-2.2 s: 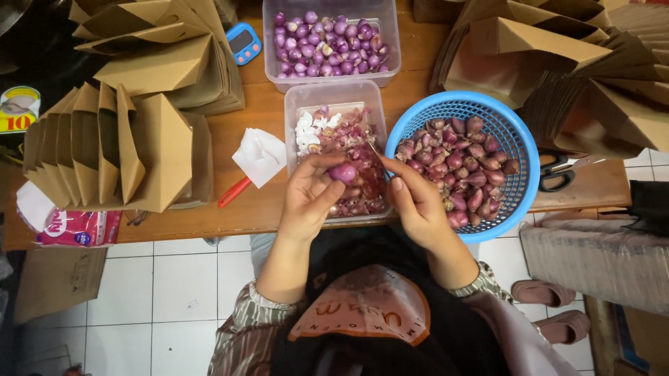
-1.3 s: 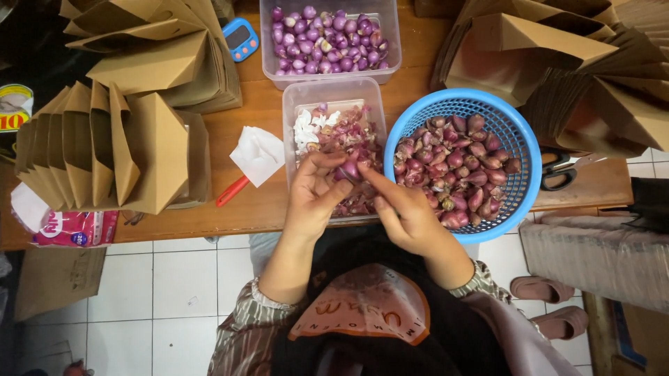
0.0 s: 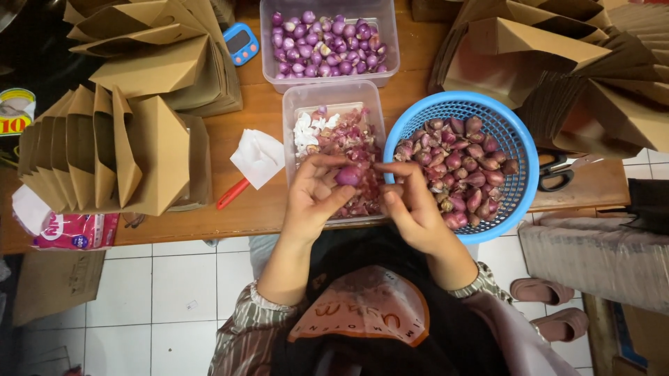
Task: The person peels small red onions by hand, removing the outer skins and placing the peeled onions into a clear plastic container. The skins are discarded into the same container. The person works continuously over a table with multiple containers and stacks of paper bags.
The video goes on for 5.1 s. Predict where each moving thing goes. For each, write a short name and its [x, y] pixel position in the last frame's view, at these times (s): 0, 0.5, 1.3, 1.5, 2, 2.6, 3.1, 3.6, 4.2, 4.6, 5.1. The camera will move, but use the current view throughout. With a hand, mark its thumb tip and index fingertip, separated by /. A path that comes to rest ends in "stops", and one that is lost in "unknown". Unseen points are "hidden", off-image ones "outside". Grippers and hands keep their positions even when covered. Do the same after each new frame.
small paring knife: [382, 172] [378, 166] [374, 171] [378, 170] [372, 171] [367, 190] [370, 181] [368, 184] [371, 179] [379, 176] [368, 181]
left hand: [350, 188]/[340, 161] [355, 194]/[350, 170] [346, 183]/[341, 159] [346, 182]/[340, 158] [346, 182]/[340, 159] [360, 191]/[353, 165] [355, 189]/[348, 163] stops
right hand: [389, 194]/[380, 167] [391, 179]/[371, 155] [387, 182]/[371, 159] [390, 183]/[377, 160] [382, 185]/[362, 165] [384, 197]/[364, 170] [385, 196]/[364, 171] [385, 193]/[361, 176] [391, 194]/[368, 178] [396, 190]/[374, 174] [387, 192]/[364, 173]

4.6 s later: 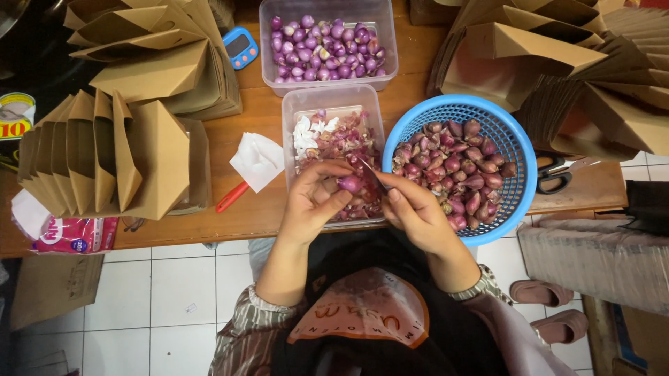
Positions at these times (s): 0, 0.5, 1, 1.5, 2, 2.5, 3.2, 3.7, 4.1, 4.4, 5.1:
small paring knife: [377, 179] [367, 184] [371, 182] [380, 179] [382, 168] [371, 178] [362, 193] [366, 185] [369, 181] [362, 192] [364, 186]
right hand: [394, 193]/[372, 176] [385, 195]/[363, 176] [390, 196]/[369, 179] [398, 190]/[377, 171] [396, 188]/[379, 166] [383, 188]/[365, 166] [379, 202]/[361, 173] [383, 200]/[361, 178] [389, 196]/[365, 176] [379, 197]/[358, 167] [378, 197]/[355, 171]

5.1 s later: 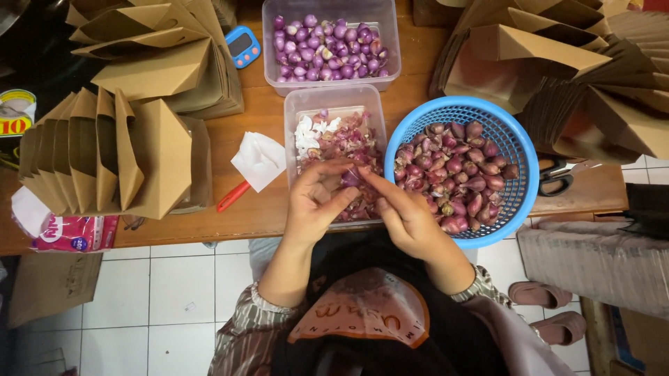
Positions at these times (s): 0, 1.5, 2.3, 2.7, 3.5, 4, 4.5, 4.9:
small paring knife: [366, 185] [382, 183] [375, 176] [384, 167] [378, 177] [365, 185] [374, 182] [383, 179]
round purple shallot: [350, 179] [349, 185] [355, 180] [347, 178] [346, 175] [349, 182] [362, 187] [365, 188]
left hand: [354, 191]/[344, 167] [352, 195]/[341, 173] [356, 190]/[348, 167] [348, 188]/[341, 166] [353, 181]/[338, 163] [358, 188]/[339, 178] [374, 192]/[356, 184] [364, 196]/[360, 175]
right hand: [379, 196]/[357, 170] [393, 201]/[375, 169] [389, 190]/[370, 172] [399, 187]/[380, 174] [383, 195]/[378, 176] [377, 195]/[359, 168] [383, 192]/[376, 173] [399, 191]/[387, 183]

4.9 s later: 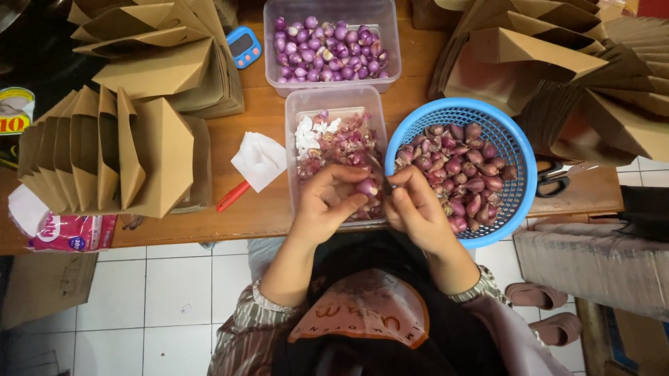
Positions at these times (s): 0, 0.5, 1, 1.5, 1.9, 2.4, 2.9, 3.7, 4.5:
small paring knife: [385, 180] [384, 173] [365, 184] [380, 180] [364, 188] [367, 185] [366, 183] [378, 178] [386, 167]
round purple shallot: [367, 188] [353, 178] [347, 179] [351, 175] [354, 175] [353, 176] [351, 176] [343, 176] [343, 140]
left hand: [366, 196]/[362, 175] [355, 188]/[345, 167] [356, 188]/[340, 166] [356, 189]/[340, 166] [355, 185]/[343, 171] [352, 184]/[340, 173] [351, 185]/[340, 176] [343, 183]/[333, 175] [351, 145]/[344, 124]
right hand: [401, 191]/[389, 184] [392, 187]/[388, 172] [378, 194]/[357, 172] [390, 193]/[381, 175] [381, 194]/[361, 165] [383, 204]/[365, 175] [383, 201]/[363, 175] [387, 189]/[384, 173] [385, 186]/[387, 149]

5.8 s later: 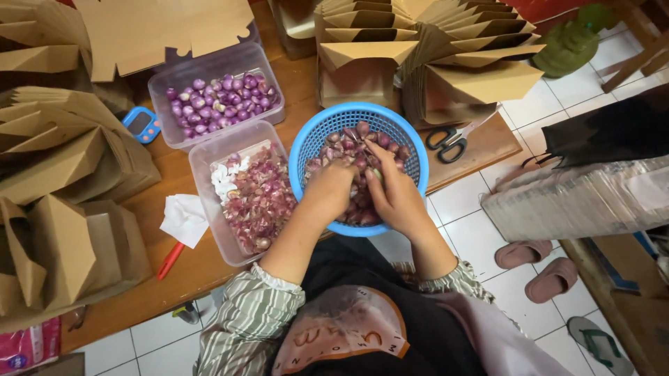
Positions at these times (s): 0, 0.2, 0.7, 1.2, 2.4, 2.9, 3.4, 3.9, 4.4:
small paring knife: [367, 155] [366, 154] [367, 166] [365, 165] [268, 172] [271, 168] [279, 169] [259, 186] [272, 185]
small reddish shallot: hidden hidden hidden [350, 170] [266, 182] [256, 190] [256, 196] [259, 191] [263, 197]
left hand: [348, 184]/[355, 179] [348, 187]/[357, 182] [355, 184]/[360, 175] [355, 176]/[354, 168] [267, 189]/[255, 176] [250, 198]/[251, 179] [250, 204]/[254, 186] [265, 199]/[249, 187] [266, 203]/[260, 190]
right hand: [369, 174]/[364, 139] [371, 176]/[365, 141] [367, 181]/[363, 148] [365, 178]/[360, 145] [289, 178]/[267, 169] [290, 176]/[270, 167] [296, 179]/[278, 167] [275, 193]/[253, 177] [294, 188]/[270, 178]

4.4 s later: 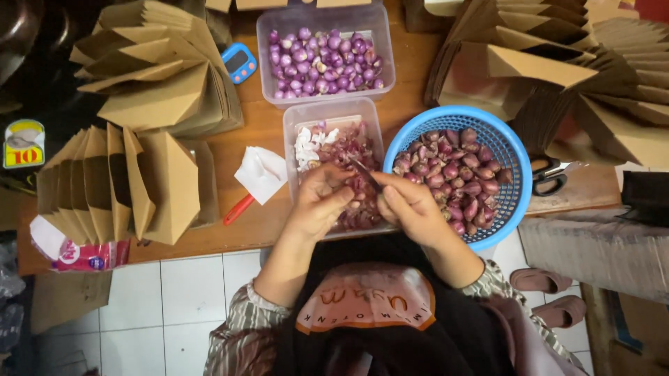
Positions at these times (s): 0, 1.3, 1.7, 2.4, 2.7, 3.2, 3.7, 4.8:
small paring knife: [370, 180] [355, 188] [359, 186] [357, 187] [370, 179] [378, 179] [357, 187] [349, 193]
small reddish shallot: [350, 184] [343, 181] [343, 183] [345, 182] [351, 180] [338, 179] [342, 183] [339, 186]
left hand: [352, 191]/[348, 176] [345, 184]/[344, 168] [346, 188]/[345, 172] [346, 187]/[339, 173] [354, 189]/[350, 172] [335, 186]/[336, 174] [342, 188]/[336, 178] [346, 196]/[329, 172]
right hand: [391, 190]/[371, 173] [372, 200]/[349, 180] [376, 197]/[355, 185] [371, 197]/[353, 179] [383, 192]/[367, 174] [389, 187]/[379, 172] [374, 199]/[356, 179] [369, 202]/[347, 182]

